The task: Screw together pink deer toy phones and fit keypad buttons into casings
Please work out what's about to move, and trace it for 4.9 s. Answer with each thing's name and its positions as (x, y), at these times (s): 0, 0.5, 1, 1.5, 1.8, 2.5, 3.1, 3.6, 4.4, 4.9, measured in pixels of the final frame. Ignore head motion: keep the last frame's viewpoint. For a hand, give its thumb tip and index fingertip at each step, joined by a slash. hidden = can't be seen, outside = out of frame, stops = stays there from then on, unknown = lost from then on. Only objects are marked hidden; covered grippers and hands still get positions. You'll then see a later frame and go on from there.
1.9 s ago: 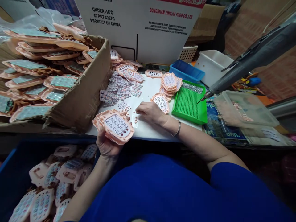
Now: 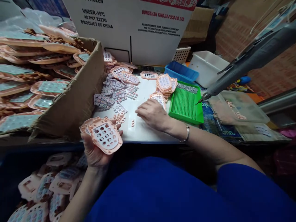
pink toy phone casing: (106, 136) (104, 137) (110, 134) (110, 135) (113, 133) (128, 131) (124, 135) (122, 134) (119, 133) (116, 135)
white keypad button sheet: hidden hidden hidden hidden (122, 102) (126, 125) (125, 135) (123, 135) (119, 133) (116, 133)
left hand: (82, 132)/(102, 118) (83, 132)/(100, 119) (93, 128)/(106, 116) (93, 129)/(104, 117) (95, 125)/(109, 115) (125, 129)/(122, 112) (108, 129)/(119, 115) (104, 131)/(123, 119) (103, 132)/(122, 118) (90, 130)/(112, 114)
right hand: (137, 112)/(137, 113) (125, 103)/(124, 106) (126, 104)/(125, 103) (124, 107)/(126, 111) (126, 97)/(125, 103) (124, 117)/(121, 116) (125, 145)/(120, 129) (127, 150)/(121, 134) (120, 149)/(117, 135) unknown

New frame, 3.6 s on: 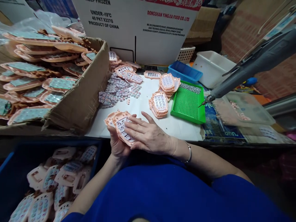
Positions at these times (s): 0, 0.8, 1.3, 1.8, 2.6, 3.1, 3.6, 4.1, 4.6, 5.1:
pink toy phone casing: (125, 129) (122, 129) (119, 130) (119, 128) (124, 127) (125, 129) (127, 131) (128, 127) (126, 129) (131, 131)
white keypad button sheet: (125, 130) (122, 129) (119, 128) (119, 127) (124, 127) (125, 129) (127, 130) (128, 127) (126, 128) (131, 131)
left hand: (108, 125)/(126, 116) (107, 127)/(125, 115) (96, 124)/(115, 111) (97, 121)/(115, 111) (106, 122)/(121, 111) (109, 124)/(123, 112) (107, 129)/(129, 113) (109, 124)/(131, 116) (107, 124)/(126, 114) (115, 138)/(133, 118)
right hand: (129, 145)/(124, 130) (123, 144)/(120, 130) unknown

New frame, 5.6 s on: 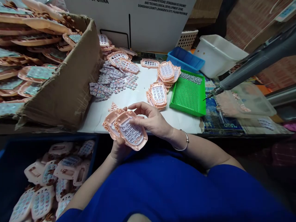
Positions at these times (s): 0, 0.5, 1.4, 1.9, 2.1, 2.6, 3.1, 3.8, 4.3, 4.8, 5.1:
pink toy phone casing: (131, 130) (133, 133) (144, 124) (160, 123) (162, 120) (160, 123) (154, 117) (158, 94) (159, 91) stops
pink toy phone casing: (114, 123) (117, 126) (132, 113) (137, 108) (135, 106) (135, 106) (135, 106) (135, 106) (135, 106) (134, 105) (125, 109)
white keypad button sheet: (131, 131) (133, 134) (143, 126) (158, 124) (159, 121) (157, 123) (153, 117) (157, 94) (159, 92) stops
left hand: (118, 138)/(128, 110) (115, 143)/(134, 118) (127, 116)/(144, 105) (147, 108)/(145, 105) (139, 110)/(125, 99) (153, 116)/(148, 112) (149, 114)/(145, 110) (145, 104)/(137, 99) (135, 120)/(134, 111) (118, 197)/(121, 197) (106, 122)/(109, 114)
right hand: (128, 122)/(126, 110) (132, 127)/(128, 117) (145, 117)/(144, 113) (158, 112)/(157, 108) (162, 112)/(161, 106) (156, 112)/(155, 107) (154, 111)/(152, 106) (160, 85)/(158, 84) (174, 63)/(176, 59) (127, 120)/(134, 118) (132, 127)/(133, 127)

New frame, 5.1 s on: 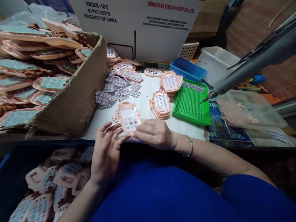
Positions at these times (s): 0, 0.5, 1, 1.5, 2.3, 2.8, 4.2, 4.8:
pink toy phone casing: (129, 118) (103, 141) (103, 131) (116, 129) (120, 134) (117, 134) (120, 131) (122, 131)
white keypad button sheet: (134, 92) (134, 92) (131, 93) (113, 130) (120, 135) (119, 136) (120, 133) (122, 133)
left hand: (110, 132)/(113, 123) (105, 132)/(107, 124) (102, 121)/(108, 116) (93, 114)/(121, 113) (96, 123)/(127, 115) (97, 124)/(127, 123) (109, 114)/(119, 115) (107, 116)/(120, 114)
right hand: (135, 136)/(135, 136) (138, 97)/(135, 96) (137, 101)/(134, 97) (124, 136)/(112, 134) (130, 146)/(128, 143) (128, 146)/(129, 145) (128, 142)/(132, 143) (130, 139)/(132, 140)

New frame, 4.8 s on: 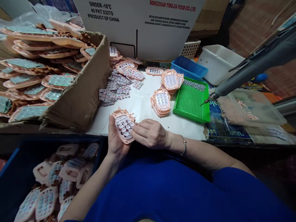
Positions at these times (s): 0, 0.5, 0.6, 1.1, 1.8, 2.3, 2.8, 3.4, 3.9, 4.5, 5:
pink toy phone casing: (124, 126) (125, 127) (125, 127) (108, 128) (115, 121) (117, 121) (119, 122) (163, 95) stops
pink toy phone casing: (154, 72) (154, 72) (154, 72) (154, 72) (154, 72) (154, 72) (154, 72) (154, 72) (150, 70) (145, 62) (130, 83)
white keypad button sheet: (125, 127) (124, 126) (124, 127) (108, 126) (115, 121) (117, 121) (119, 121) (163, 95) stops
left hand: (110, 112)/(123, 110) (105, 115)/(128, 111) (106, 114)/(128, 111) (81, 120)/(105, 107) (92, 114)/(113, 108) (94, 114)/(117, 109) (94, 112)/(121, 111) (116, 109)/(130, 110) (135, 92)/(139, 95) (124, 66)/(119, 68) (127, 74)/(124, 69)
right hand: (132, 134)/(134, 135) (130, 133)/(131, 135) (128, 134)/(130, 136) (134, 114)/(133, 114) (128, 118)/(129, 121) (126, 134)/(123, 132) (132, 134)/(127, 132) (165, 102)/(166, 105) (152, 68)/(151, 72) (139, 61)/(139, 61) (114, 45)/(115, 48)

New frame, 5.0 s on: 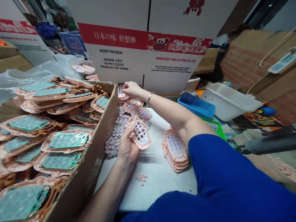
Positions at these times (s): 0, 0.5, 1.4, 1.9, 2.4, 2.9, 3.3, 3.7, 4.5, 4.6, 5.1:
pink toy phone casing: (139, 133) (138, 130) (131, 132) (132, 133) (131, 134) (129, 132) (130, 139) (131, 166) (128, 173) (128, 173) (141, 202)
pink toy phone casing: (123, 93) (124, 94) (131, 128) (131, 130) (131, 130) (128, 127) (128, 131) (129, 152) (124, 157) (124, 157) (133, 179)
pink toy phone casing: hidden hidden hidden hidden hidden (132, 106) (133, 107) (135, 108) (133, 163) (135, 165) (148, 190)
left hand: (137, 125)/(133, 117) (126, 123)/(133, 115) (121, 122)/(130, 114) (128, 123)/(132, 117) (129, 123)/(132, 120) (129, 122)/(130, 121) (121, 121)/(128, 118) (116, 159)/(128, 134) (120, 162)/(125, 148) (122, 166)/(125, 150) (136, 192)/(137, 169)
right hand: (123, 91)/(123, 92) (121, 92)/(123, 92) (129, 96)/(124, 95) (126, 104)/(124, 95) (125, 100)/(125, 96) (132, 94)/(133, 92) (119, 122)/(128, 132) (146, 116)/(139, 117) (133, 175)/(134, 171) (138, 185)/(133, 178) (148, 216)/(140, 189)

